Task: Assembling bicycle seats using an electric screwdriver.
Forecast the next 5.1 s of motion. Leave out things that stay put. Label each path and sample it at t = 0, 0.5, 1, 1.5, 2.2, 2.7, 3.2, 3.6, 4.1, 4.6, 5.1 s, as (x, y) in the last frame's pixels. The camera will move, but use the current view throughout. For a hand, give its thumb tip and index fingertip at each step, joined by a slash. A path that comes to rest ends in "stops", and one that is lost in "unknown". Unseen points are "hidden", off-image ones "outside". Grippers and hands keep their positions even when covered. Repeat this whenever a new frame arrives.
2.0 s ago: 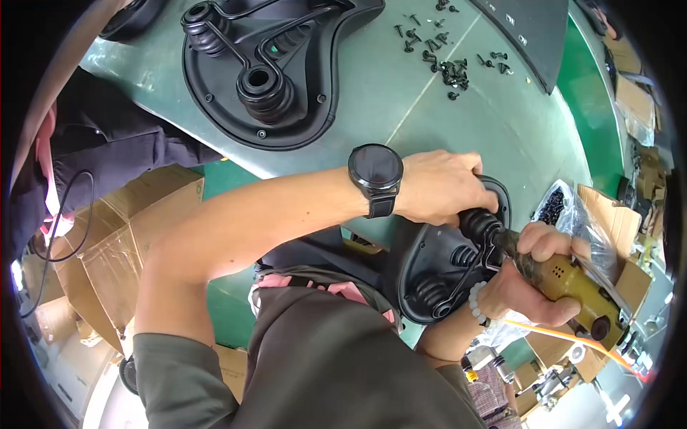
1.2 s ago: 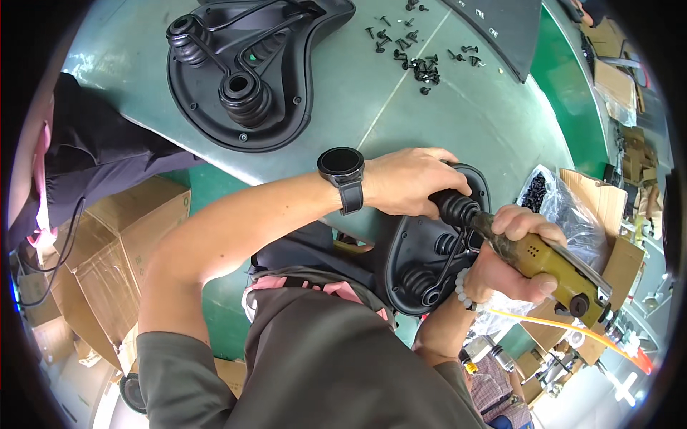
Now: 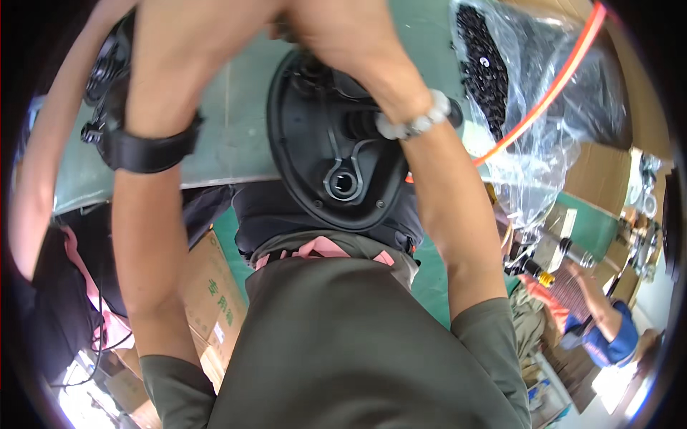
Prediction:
yellow pneumatic screwdriver: outside outside outside outside outside outside (375, 28) (380, 20) outside outside outside
black bicycle seat with springs: (343, 139) (343, 139) (352, 148) (364, 121) (367, 123) (360, 99) (343, 102) (333, 97) (334, 95) (253, 64) (326, 100)
right hand: outside outside (218, 24)/outside (251, 13)/outside (246, 26)/outside (395, 17)/outside (364, 55)/outside (382, 49)/outside (343, 14)/outside (324, 10)/outside outside

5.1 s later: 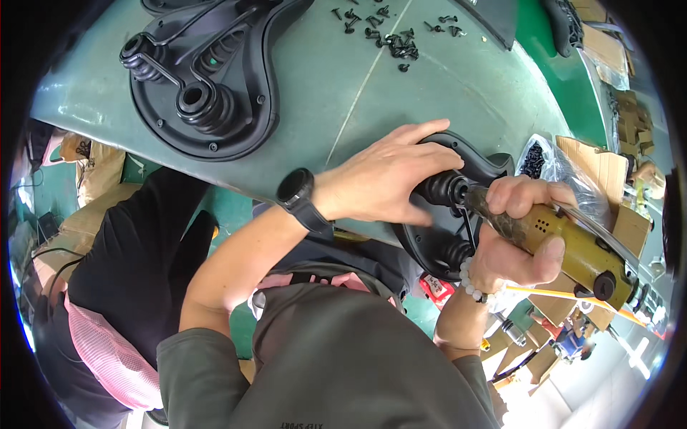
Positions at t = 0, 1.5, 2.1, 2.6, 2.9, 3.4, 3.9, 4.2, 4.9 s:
yellow pneumatic screwdriver: (564, 245) (554, 366) (489, 260) (493, 269) (495, 267) (533, 332) (525, 328) (521, 307) (535, 327)
black bicycle seat with springs: (449, 209) (449, 245) (556, 105) (605, 110) stops
black bicycle seat with springs: (206, 73) (206, 73) (206, 73) (206, 73) (206, 73) (206, 73) (206, 73) (206, 73) (254, 122)
small black screw: hidden hidden hidden hidden hidden (421, 236) (413, 252) (426, 280) (451, 328)
left hand: (423, 213)/(460, 164) (399, 208)/(415, 174) (535, 72)/(523, 47) (415, 37)/(407, 21) (415, 32)/(407, 24) (422, 233)/(429, 226) (409, 245)/(415, 241) (412, 247)/(405, 210) (346, 188)/(376, 166)
right hand: (560, 261)/(556, 181) (561, 380)/(572, 364) (474, 235)/(501, 233) (479, 248)/(502, 242) (482, 245)/(504, 240) (522, 342)/(539, 300) (519, 335)/(530, 289) (534, 309)/(529, 280) (542, 337)/(544, 301)

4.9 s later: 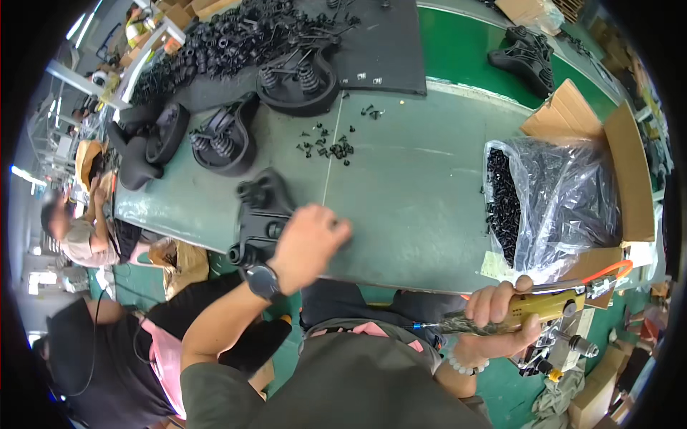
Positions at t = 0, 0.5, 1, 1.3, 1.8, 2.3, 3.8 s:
yellow pneumatic screwdriver: (526, 310) (540, 332) (422, 311) (387, 285) (368, 276) (370, 288) (482, 357)
black bicycle seat with springs: (268, 220) (399, 246) (401, 238) (398, 235) (393, 233) (389, 235) (400, 248)
small black screw: (408, 326) (410, 310) (345, 247) hidden hidden hidden hidden
left hand: (329, 248)/(341, 229) (420, 334)/(435, 321) (376, 268)/(371, 231) (373, 267)/(370, 232) (375, 268)/(370, 235) (376, 272)/(365, 236) (343, 282)/(325, 242)
right hand: (542, 318)/(523, 278) (553, 360)/(548, 298) (436, 388)/(423, 264) (366, 307)/(384, 246) (378, 345)/(356, 240) (355, 341)/(353, 251) (499, 403)/(494, 331)

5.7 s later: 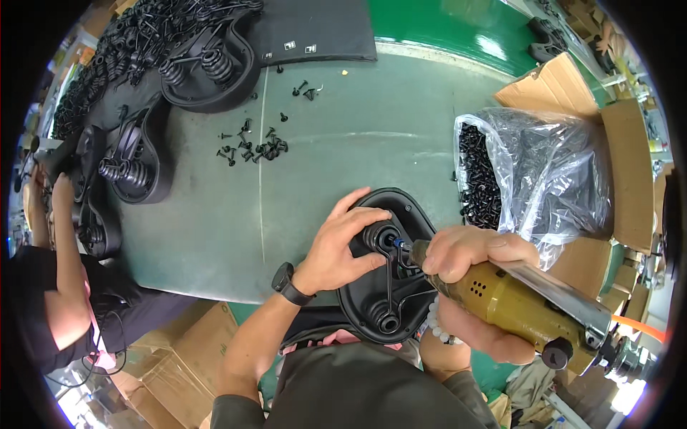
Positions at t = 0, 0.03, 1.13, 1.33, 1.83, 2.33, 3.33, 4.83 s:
yellow pneumatic screwdriver: (510, 302) (504, 299) (455, 239) (540, 342) (478, 367) (434, 369) (447, 380) (441, 366)
black bicycle seat with springs: (386, 268) (385, 268) (378, 274) (390, 256) (384, 255) (390, 254) (357, 281) (382, 256)
left hand: (375, 258)/(389, 215) (376, 259)/(388, 216) (391, 255)/(391, 212) (398, 231)/(405, 183) (385, 314)/(382, 276) (384, 304)/(381, 280) (470, 398)/(480, 362) (385, 313)/(386, 288)
right hand: (507, 381)/(502, 242) (508, 387)/(500, 241) (481, 293)/(435, 182) (562, 414)/(557, 294) (498, 411)/(475, 326) (435, 409)/(417, 329) (444, 348)/(410, 311) (450, 418)/(447, 326)

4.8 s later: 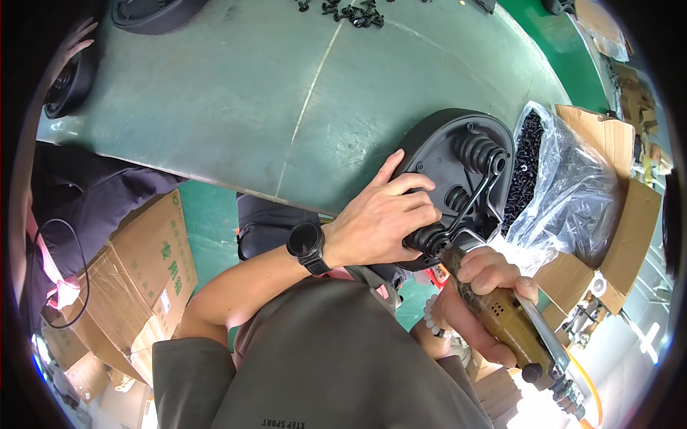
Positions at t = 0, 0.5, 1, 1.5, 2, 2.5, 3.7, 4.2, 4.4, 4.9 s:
yellow pneumatic screwdriver: (510, 322) (499, 324) (524, 277) (488, 252) (486, 244) (545, 311) (565, 345) (573, 342) (577, 335) (595, 289)
black bicycle seat with springs: (453, 184) (457, 183) (566, 60) (602, 62) stops
black bicycle seat with springs: outside outside outside outside outside (457, 127) (477, 185) (456, 185) (431, 181) (422, 193)
small black screw: hidden hidden hidden hidden hidden hidden (446, 235) (511, 261) (514, 259) hidden
left hand: (411, 248)/(434, 221) (410, 244)/(432, 213) (547, 90)/(533, 51) outside outside (381, 83)/(354, 50) (442, 221)/(438, 229) (433, 133)/(449, 77) (422, 163)/(456, 126) (415, 179)/(445, 133)
right hand: (496, 378)/(537, 280) (481, 371)/(510, 277) (523, 305)/(518, 232) (475, 258)/(478, 211) (475, 243)/(484, 205) (551, 336)/(548, 281) (551, 390)/(594, 323) (562, 384)/(601, 322) (566, 381)/(600, 313) (562, 360)/(607, 232)

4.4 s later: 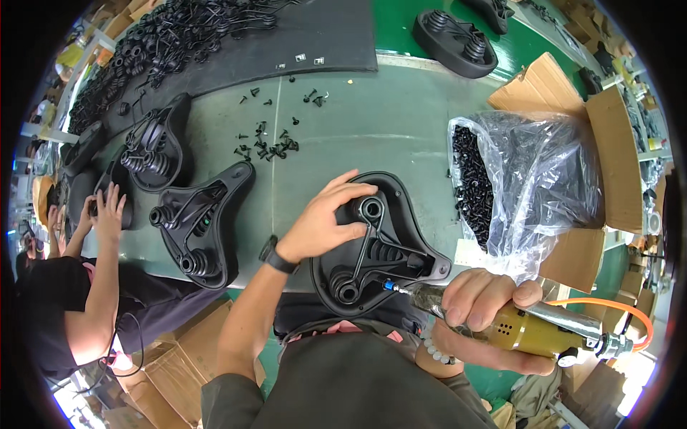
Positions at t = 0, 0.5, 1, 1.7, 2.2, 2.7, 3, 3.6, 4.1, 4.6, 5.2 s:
yellow pneumatic screwdriver: (521, 328) (468, 279) (424, 213) (431, 200) (436, 214) (444, 425) (498, 409) (497, 368) (533, 363) (489, 367) (386, 311)
black bicycle seat with springs: (371, 245) (367, 256) (365, 262) (361, 261) (362, 263) (376, 253) (376, 253) (376, 253) (377, 249) (377, 248) (370, 242)
small black screw: hidden hidden hidden hidden hidden hidden hidden (372, 308) (403, 320) (368, 304) hidden
left hand: (360, 234)/(376, 194) (363, 247)/(367, 205) (373, 240)/(370, 200) (372, 237)/(373, 199) (368, 243)/(369, 200) (302, 154)/(294, 151) (350, 280)/(358, 264) (365, 309)/(385, 304) (364, 289)/(346, 258) (358, 286)/(340, 248) (363, 283)/(346, 250)
right hand: (548, 381)/(530, 295) (470, 361)/(448, 221) (458, 278)/(397, 180) (467, 252)/(397, 163) (464, 252)/(400, 174) unknown

